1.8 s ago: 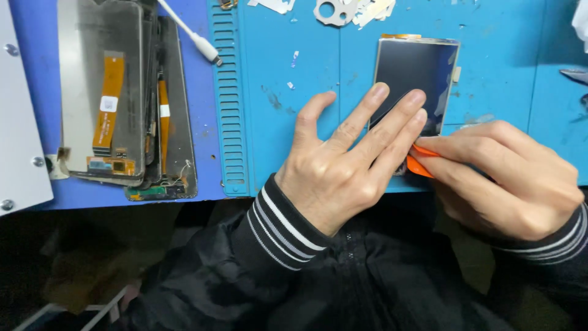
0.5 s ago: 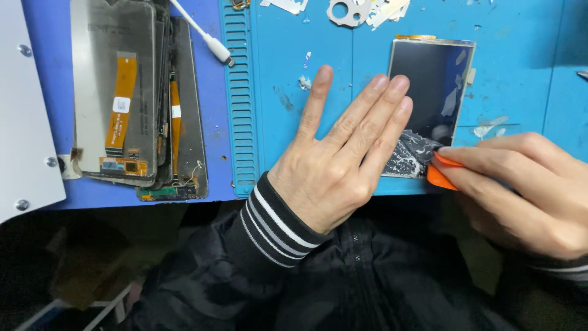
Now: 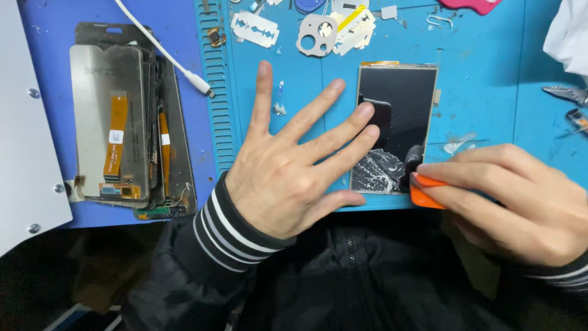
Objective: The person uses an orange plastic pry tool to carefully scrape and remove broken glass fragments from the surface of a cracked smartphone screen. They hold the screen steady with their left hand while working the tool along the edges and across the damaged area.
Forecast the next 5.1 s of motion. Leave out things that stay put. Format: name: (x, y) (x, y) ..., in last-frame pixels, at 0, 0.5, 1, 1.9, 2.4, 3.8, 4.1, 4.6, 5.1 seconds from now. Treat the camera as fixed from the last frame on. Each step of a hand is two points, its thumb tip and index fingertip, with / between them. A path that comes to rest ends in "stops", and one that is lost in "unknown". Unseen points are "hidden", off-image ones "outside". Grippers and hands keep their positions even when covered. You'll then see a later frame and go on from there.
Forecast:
orange plastic pry tool: (425, 192) (435, 183) (428, 181) (423, 185) (406, 183) (419, 191) (422, 188) (420, 185) (416, 190)
left hand: (366, 200)/(376, 130) (384, 195)/(377, 131) (380, 190)/(398, 131) (379, 194)/(393, 133) stops
right hand: (446, 216)/(428, 182) (463, 208)/(437, 171) (446, 201)/(431, 170) (425, 197)/(417, 171) (427, 204)/(416, 173) (440, 218)/(419, 180) (440, 208)/(420, 179) (442, 210)/(416, 177) (443, 218)/(414, 183)

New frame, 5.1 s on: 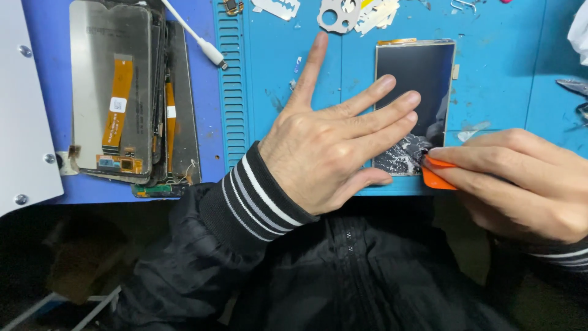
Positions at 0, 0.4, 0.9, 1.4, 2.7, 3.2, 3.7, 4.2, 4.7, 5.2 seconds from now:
orange plastic pry tool: (437, 173) (421, 170) (430, 172) (437, 176) (432, 183) (440, 186) (449, 186) (449, 187) (446, 185) (421, 198)
right hand: (465, 201)/(436, 166) (443, 194)/(425, 165) (460, 207)/(436, 165) (468, 214)/(441, 168) (457, 214)/(433, 175) (465, 218)/(438, 173) (463, 208)/(452, 175) (468, 209)/(444, 176) (459, 205)/(442, 174) (425, 204)/(427, 189)

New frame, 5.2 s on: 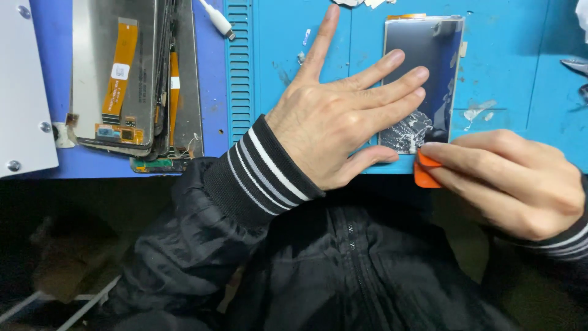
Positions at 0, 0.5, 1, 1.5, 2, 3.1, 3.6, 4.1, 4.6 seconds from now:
orange plastic pry tool: (427, 171) (437, 168) (442, 169) (449, 166) (451, 162) (425, 171) (434, 171) (443, 165) (448, 167)
right hand: (431, 177)/(433, 162) (440, 177)/(439, 154) (440, 180)/(443, 157) (466, 187)/(446, 155) (459, 181)/(446, 153) (440, 185)/(430, 164) (455, 204)/(435, 161) (457, 189)/(440, 157) (469, 195)/(446, 156)

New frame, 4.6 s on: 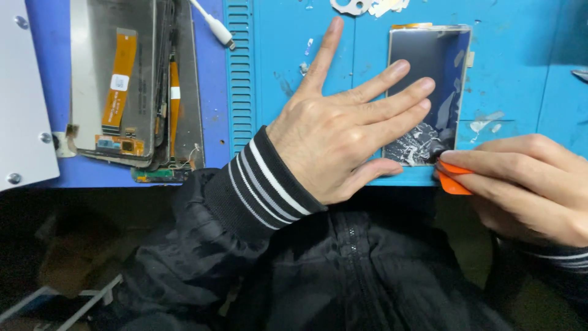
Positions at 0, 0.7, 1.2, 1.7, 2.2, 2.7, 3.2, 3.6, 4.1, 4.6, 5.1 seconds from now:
orange plastic pry tool: (454, 178) (442, 183) (432, 181) (433, 175) (431, 176) (425, 180) (432, 180) (436, 181) (428, 183) (433, 180) (432, 180)
right hand: (476, 207)/(452, 167) (451, 203)/(441, 171) (450, 201)/(435, 175) (440, 191)/(433, 165) (440, 195)/(432, 169) (434, 193)/(427, 173) (441, 201)/(432, 171) (454, 207)/(435, 171) (446, 202)/(432, 175) (444, 194)/(433, 167) (442, 198)/(432, 169)

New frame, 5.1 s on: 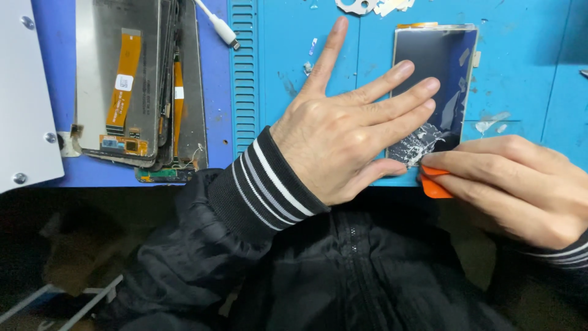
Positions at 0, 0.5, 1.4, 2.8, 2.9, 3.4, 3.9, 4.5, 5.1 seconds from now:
orange plastic pry tool: (435, 182) (429, 183) (447, 176) (433, 183) (426, 183) (460, 182) (437, 185) (439, 192) (441, 196)
left hand: (407, 170)/(435, 101) (407, 168)/(433, 101) (406, 171)/(433, 100) (406, 171)/(432, 103) (405, 173)/(432, 104) (407, 166)/(441, 108) (418, 174)/(459, 114) stops
right hand: (445, 199)/(435, 170) (437, 193)/(430, 175) (457, 201)/(441, 166) (435, 201)/(431, 175) (441, 195)/(429, 176) (480, 206)/(467, 174) (443, 195)/(440, 180) (448, 200)/(442, 184) (451, 205)/(441, 186)

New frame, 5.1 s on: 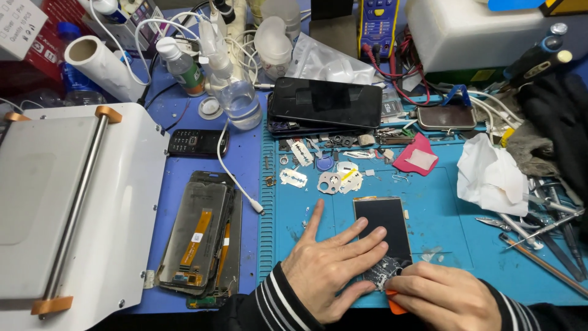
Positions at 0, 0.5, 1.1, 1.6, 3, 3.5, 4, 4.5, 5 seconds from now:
orange plastic pry tool: (395, 303) (399, 303) (393, 306) (403, 291) (398, 292) (402, 293) (394, 293) (389, 295) (389, 294)
right hand: (400, 308)/(396, 296) (406, 309)/(400, 295) (402, 314)/(391, 297) (416, 307)/(403, 283) (408, 306)/(394, 284) (415, 309)/(398, 284) (401, 303)/(391, 283) stops

